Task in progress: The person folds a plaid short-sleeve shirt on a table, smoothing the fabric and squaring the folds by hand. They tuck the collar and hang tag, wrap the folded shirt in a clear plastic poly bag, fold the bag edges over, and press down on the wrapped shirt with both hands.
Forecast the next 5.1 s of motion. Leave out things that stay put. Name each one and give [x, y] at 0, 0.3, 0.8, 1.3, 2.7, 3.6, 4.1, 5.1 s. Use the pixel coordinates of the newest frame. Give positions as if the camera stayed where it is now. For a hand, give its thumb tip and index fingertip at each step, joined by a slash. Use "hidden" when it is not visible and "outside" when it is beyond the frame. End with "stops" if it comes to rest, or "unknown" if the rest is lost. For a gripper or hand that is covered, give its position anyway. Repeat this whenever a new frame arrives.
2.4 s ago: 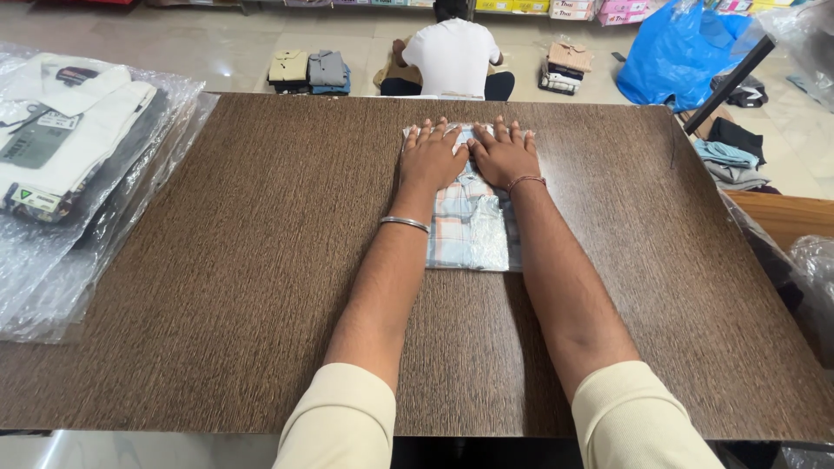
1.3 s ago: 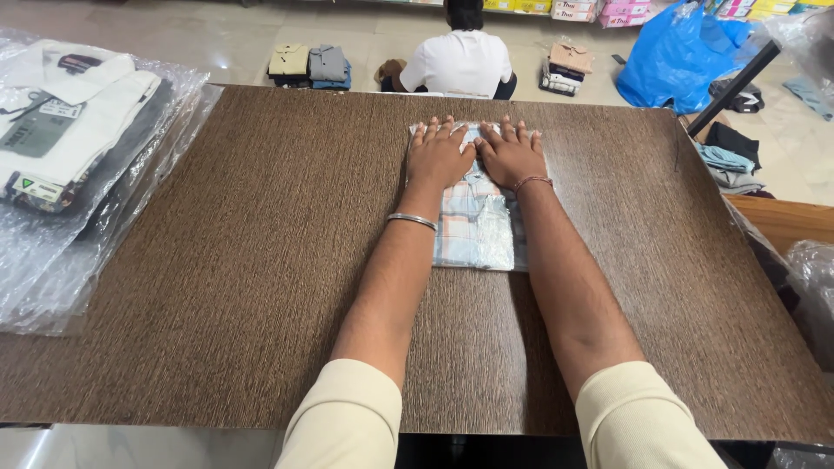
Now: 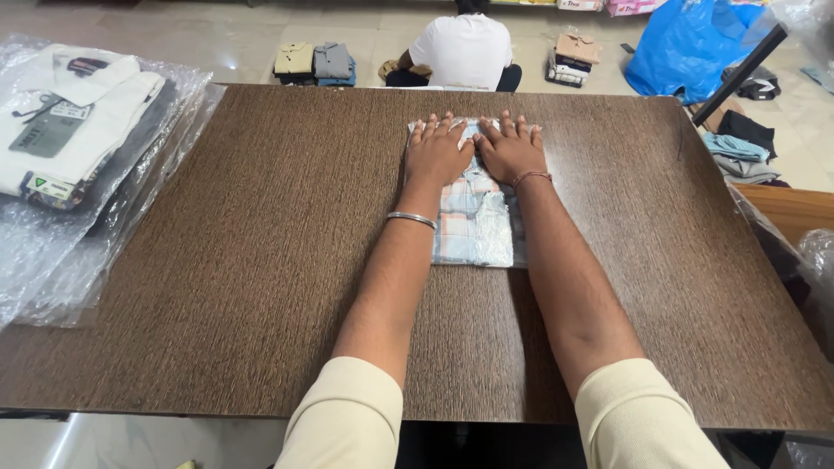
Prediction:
plaid shirt in clear plastic bag: [476, 191] [476, 195] [476, 203] [475, 212] [473, 220] [471, 224] stops
left hand: [470, 143]/[463, 119] [470, 146]/[464, 122] [471, 154]/[463, 128] [470, 163]/[463, 135] [466, 170]/[460, 143] stops
right hand: [479, 138]/[481, 118] [478, 140]/[483, 119] [479, 149]/[483, 127] [479, 157]/[484, 135] [477, 166]/[482, 143] stops

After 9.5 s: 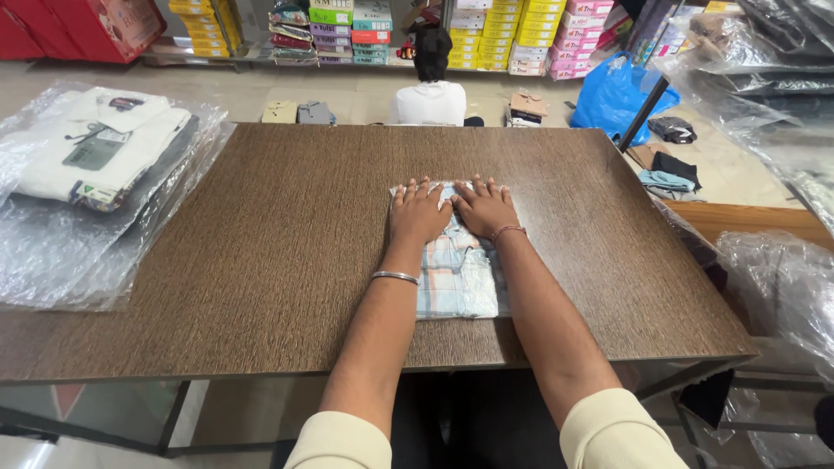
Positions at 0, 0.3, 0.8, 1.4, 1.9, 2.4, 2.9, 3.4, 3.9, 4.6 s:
plaid shirt in clear plastic bag: [456, 248] [456, 248] [456, 249] [457, 251] [455, 251] [454, 255] [452, 266] [454, 275] [452, 278] [448, 220]
left hand: [447, 203]/[439, 183] [447, 203]/[440, 184] [449, 203]/[440, 183] [449, 205]/[441, 185] [448, 206]/[441, 185] [446, 210]/[439, 189] [444, 220]/[435, 198] [444, 227]/[435, 204] [443, 232]/[435, 207] [438, 176]/[431, 158]
right hand: [454, 201]/[456, 183] [455, 200]/[456, 182] [455, 201]/[458, 183] [456, 202]/[458, 184] [455, 203]/[458, 186] [454, 207]/[456, 188] [452, 216]/[454, 197] [452, 223]/[454, 203] [451, 228]/[453, 207] [446, 174]/[446, 158]

